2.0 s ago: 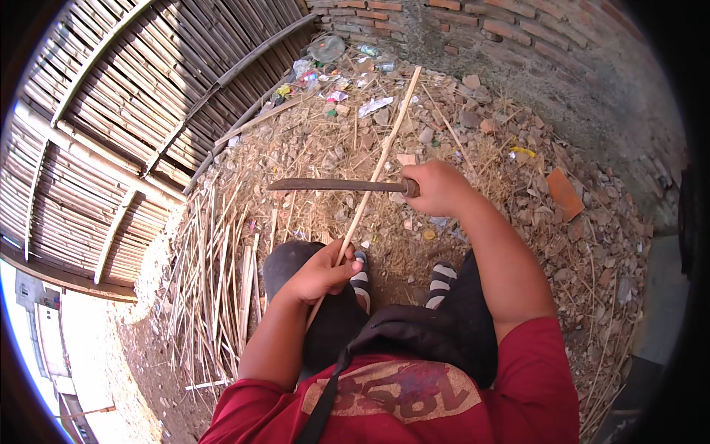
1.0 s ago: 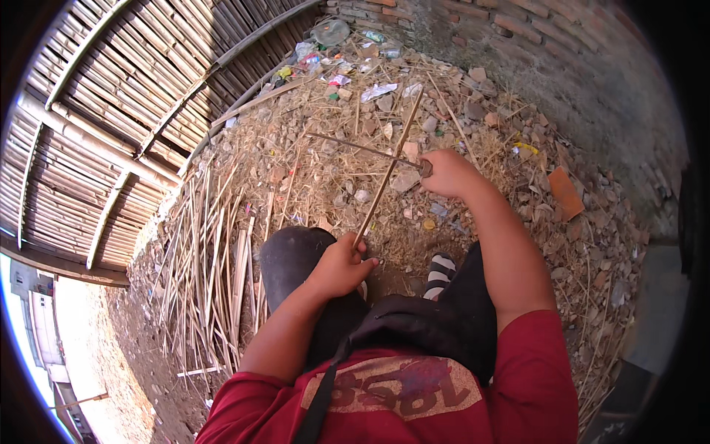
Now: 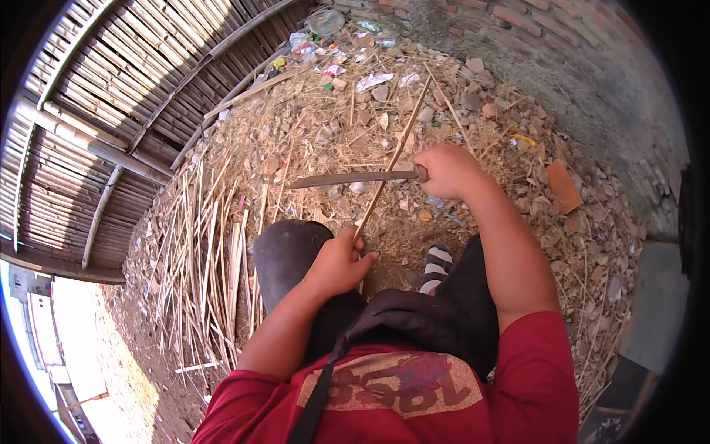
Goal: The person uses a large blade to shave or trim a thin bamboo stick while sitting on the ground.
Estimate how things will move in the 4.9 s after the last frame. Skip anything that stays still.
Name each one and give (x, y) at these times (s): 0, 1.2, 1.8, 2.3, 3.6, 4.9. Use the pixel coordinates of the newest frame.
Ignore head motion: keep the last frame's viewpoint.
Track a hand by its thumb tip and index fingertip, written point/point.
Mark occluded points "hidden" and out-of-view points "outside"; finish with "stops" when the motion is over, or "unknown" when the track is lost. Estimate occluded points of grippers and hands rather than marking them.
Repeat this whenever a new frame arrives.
large machete blade: (362, 176) (351, 196) (368, 163) (384, 138) (393, 133) (390, 138)
right hand: (432, 180)/(429, 172) (424, 192)/(421, 186) (430, 184)/(429, 175) (438, 176)/(437, 169) (445, 170)/(441, 164) (439, 175)/(440, 169)

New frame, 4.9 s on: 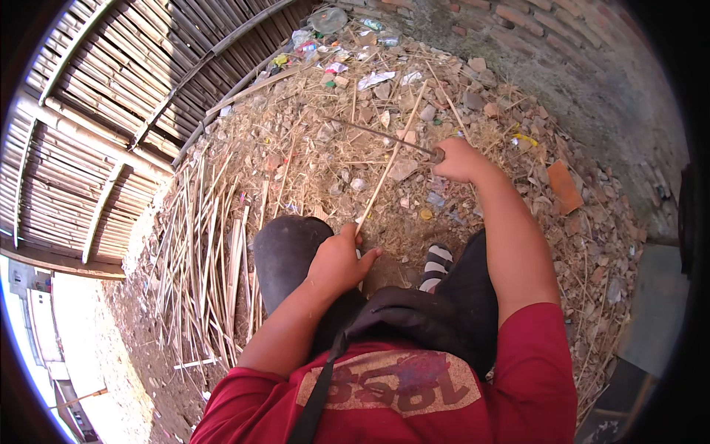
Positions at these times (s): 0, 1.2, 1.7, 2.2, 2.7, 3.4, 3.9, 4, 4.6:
large machete blade: (388, 137) (365, 155) (364, 169) (367, 178) (366, 176) (378, 143) (364, 167) (358, 187) (374, 150)
right hand: (438, 173)/(439, 167) (431, 180)/(426, 165) (431, 186)/(427, 176) (436, 186)/(431, 178) (431, 191)/(428, 180) (436, 175)/(436, 166) (431, 186)/(431, 176) (429, 190)/(429, 180) (430, 181)/(429, 170)

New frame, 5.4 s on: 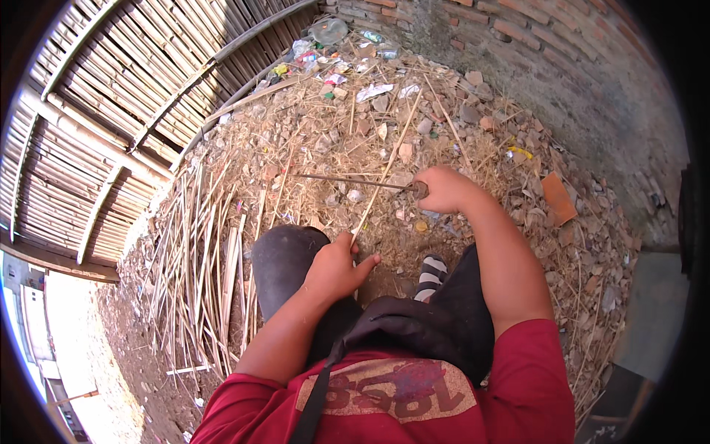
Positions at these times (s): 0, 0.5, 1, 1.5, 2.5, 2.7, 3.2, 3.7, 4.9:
large machete blade: (363, 182) (358, 193) (368, 170) (369, 162) (372, 156) (363, 171) (353, 193) (340, 193) (391, 122)
left hand: (377, 260)/(350, 253) (377, 260)/(350, 253) (377, 260)/(350, 253) (376, 259)/(350, 252) (377, 260)/(351, 253) (377, 259)/(350, 254) (374, 258)/(350, 257) (322, 269)/(313, 275) (324, 263)/(315, 271)
right hand: (426, 199)/(424, 188) (425, 201)/(424, 193) (426, 193)/(426, 186) (426, 192)/(428, 186) (431, 186)/(429, 181) (430, 191)/(429, 185) (422, 192)/(422, 185) (416, 191)/(417, 185) (439, 167)/(440, 164)

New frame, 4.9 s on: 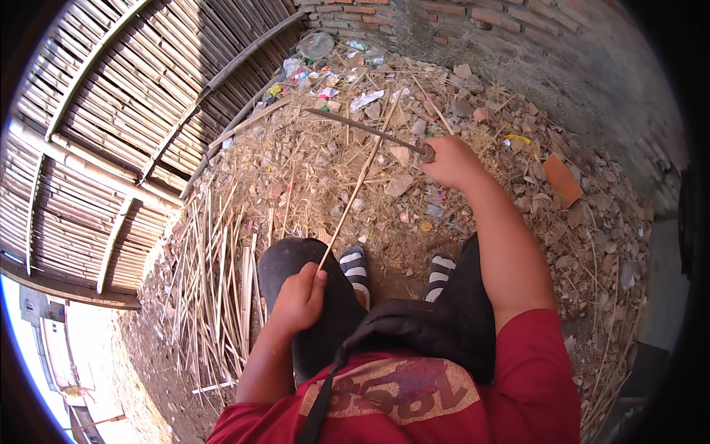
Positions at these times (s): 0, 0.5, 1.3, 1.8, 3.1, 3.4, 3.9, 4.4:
large machete blade: (372, 130) (360, 139) (378, 120) (382, 120) (339, 212) (386, 111) (400, 83) (399, 87)
thin bamboo stick: (356, 190) (351, 187) (354, 187) (353, 190) (358, 196) (351, 187) (115, 197) (157, 196)
left hand: (322, 272)/(316, 280) (323, 271)/(317, 278) (322, 271)/(316, 280) (323, 271)/(315, 281) (339, 280)/(319, 284) (331, 273)/(321, 280) (120, 199)/(137, 197) (171, 187)/(175, 178)
right hand: (424, 165)/(426, 163) (420, 171)/(418, 166) (427, 162)/(427, 158) (426, 162)/(427, 157) (406, 194)/(407, 187) (429, 156)/(432, 145) (419, 150)/(434, 149) (398, 158)/(403, 159)

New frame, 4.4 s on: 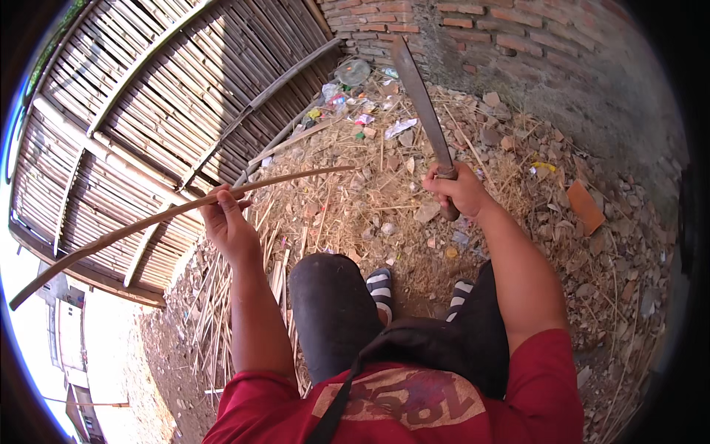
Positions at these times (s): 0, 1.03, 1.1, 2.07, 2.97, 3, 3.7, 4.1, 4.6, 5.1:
large machete blade: (427, 118) (441, 106) (439, 107) (373, 168) (388, 180) (387, 179) (358, 242) (359, 216) (372, 178) (364, 208)
thin bamboo stick: (205, 200) (387, 206) (385, 209) (376, 203) (375, 217) (375, 217) (381, 218) (360, 197) (360, 200) (373, 209)
left hand: (219, 193)/(223, 186) (367, 278)/(372, 263) (365, 293)/(366, 277) (293, 314)/(285, 326) stops
right hand: (425, 185)/(430, 185) (421, 173)/(418, 169) (422, 175)/(419, 170) (422, 203)/(427, 192) (435, 218)/(433, 211) (436, 217)/(433, 210) (420, 231)/(421, 224) (415, 220)/(417, 212) (421, 201)/(422, 174) (415, 222)/(418, 210)

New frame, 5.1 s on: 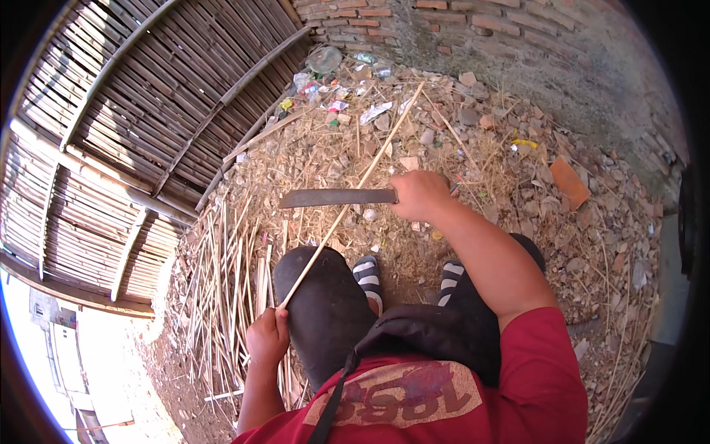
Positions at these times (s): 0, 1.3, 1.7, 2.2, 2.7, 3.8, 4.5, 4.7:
large machete blade: (344, 196) (362, 154) (349, 219) (349, 224) (347, 222) (349, 214) (357, 182) (392, 139)
thin bamboo stick: (353, 196) (352, 197) (357, 197) (350, 197) (354, 201) (357, 212) (352, 205) (352, 204)
right hand: (398, 207)/(400, 194) (404, 187)/(408, 181) (395, 204)/(397, 193) (398, 207)/(399, 196) (401, 209)/(401, 201) (401, 211)/(403, 202) (407, 204)/(411, 195) (423, 184)/(432, 177)

